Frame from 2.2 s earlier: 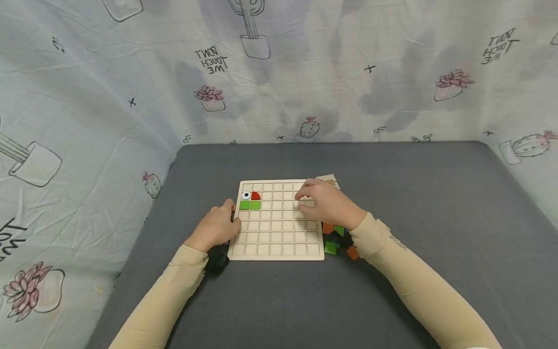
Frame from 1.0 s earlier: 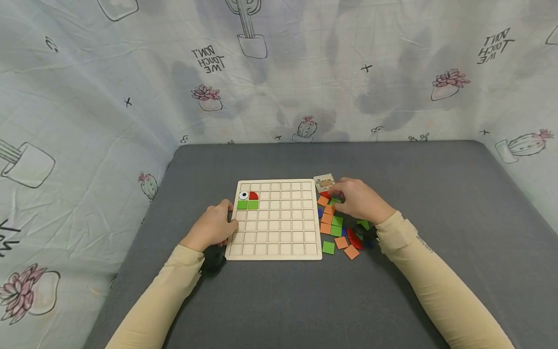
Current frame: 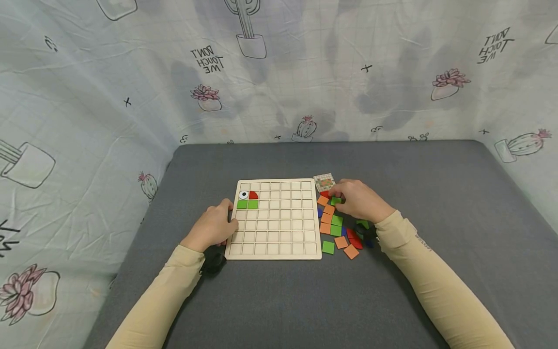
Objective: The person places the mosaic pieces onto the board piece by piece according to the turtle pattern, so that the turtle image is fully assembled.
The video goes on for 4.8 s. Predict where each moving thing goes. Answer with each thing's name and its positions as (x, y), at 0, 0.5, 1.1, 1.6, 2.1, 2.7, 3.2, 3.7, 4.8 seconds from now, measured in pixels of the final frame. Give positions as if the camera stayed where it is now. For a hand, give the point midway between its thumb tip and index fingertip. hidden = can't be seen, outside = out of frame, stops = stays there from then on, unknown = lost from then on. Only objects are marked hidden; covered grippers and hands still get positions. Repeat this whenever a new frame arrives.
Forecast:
green square tile: (336, 201) (336, 200) (320, 200) (290, 206) (267, 209) (253, 213) stops
right hand: (332, 202) (330, 202) (314, 205) (283, 210) (260, 213) (245, 217) (245, 217) (244, 217) (249, 217)

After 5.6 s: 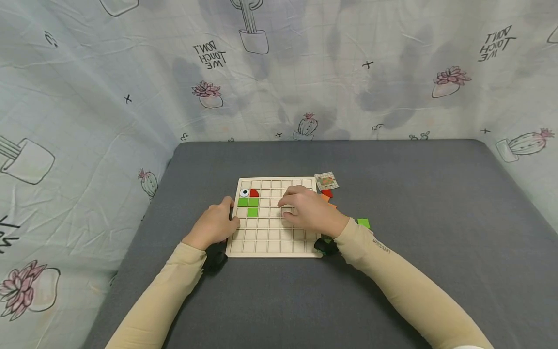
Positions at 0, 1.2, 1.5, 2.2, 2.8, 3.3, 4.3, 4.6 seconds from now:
red quarter-circle tile: (327, 193) (329, 191) (329, 191) (331, 194) (331, 194) (312, 197) (255, 220) (253, 219)
right hand: (279, 212) (324, 194) (325, 196) (326, 198) (324, 198) (306, 203) (246, 225) (244, 225)

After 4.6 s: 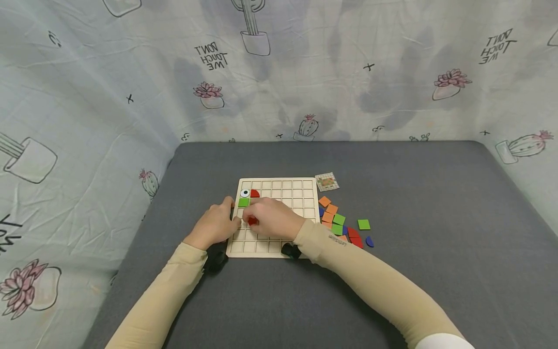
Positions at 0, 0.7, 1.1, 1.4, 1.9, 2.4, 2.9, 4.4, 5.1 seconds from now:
right hand: (244, 226) (246, 224) (251, 227) (256, 228) (254, 227) (248, 226) (264, 220) (321, 206) (321, 205)

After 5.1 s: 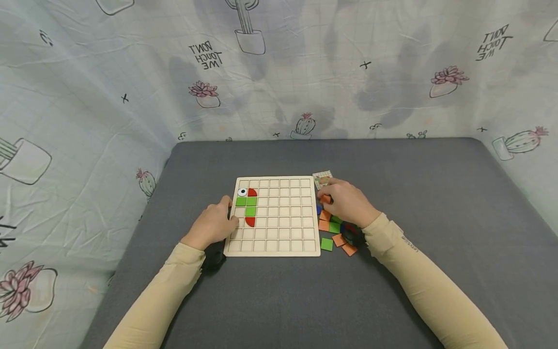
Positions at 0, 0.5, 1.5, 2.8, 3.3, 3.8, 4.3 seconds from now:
orange square tile: (325, 199) (324, 199) (267, 207) (263, 211) stops
right hand: (319, 204) (316, 203) (259, 212) (258, 216) (270, 213) (297, 209) (319, 208)

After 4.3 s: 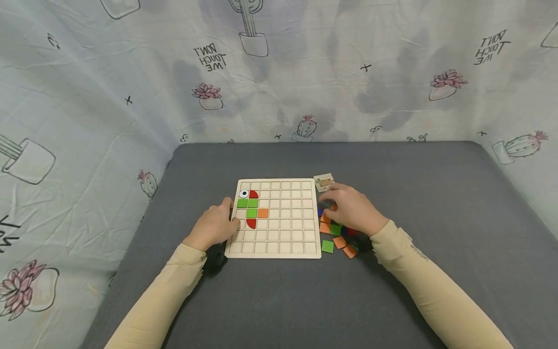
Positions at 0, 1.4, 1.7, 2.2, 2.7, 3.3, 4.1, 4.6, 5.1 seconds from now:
orange square tile: (333, 208) (339, 205) (337, 203) (312, 206) (279, 211) (264, 220) stops
right hand: (320, 209) (331, 209) (330, 210) (306, 212) (274, 217) (258, 226) (258, 230) (265, 226) (285, 219)

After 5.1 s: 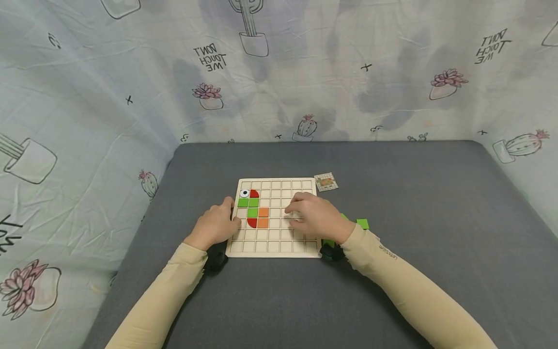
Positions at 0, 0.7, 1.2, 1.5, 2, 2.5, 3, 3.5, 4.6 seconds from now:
orange square tile: (328, 216) (328, 216) (329, 213) (332, 211) (332, 211) (333, 210) (326, 208) (299, 208) (276, 209)
right hand: (286, 219) (317, 215) (322, 215) (324, 213) (325, 216) (325, 216) (318, 215) (294, 214) (270, 215)

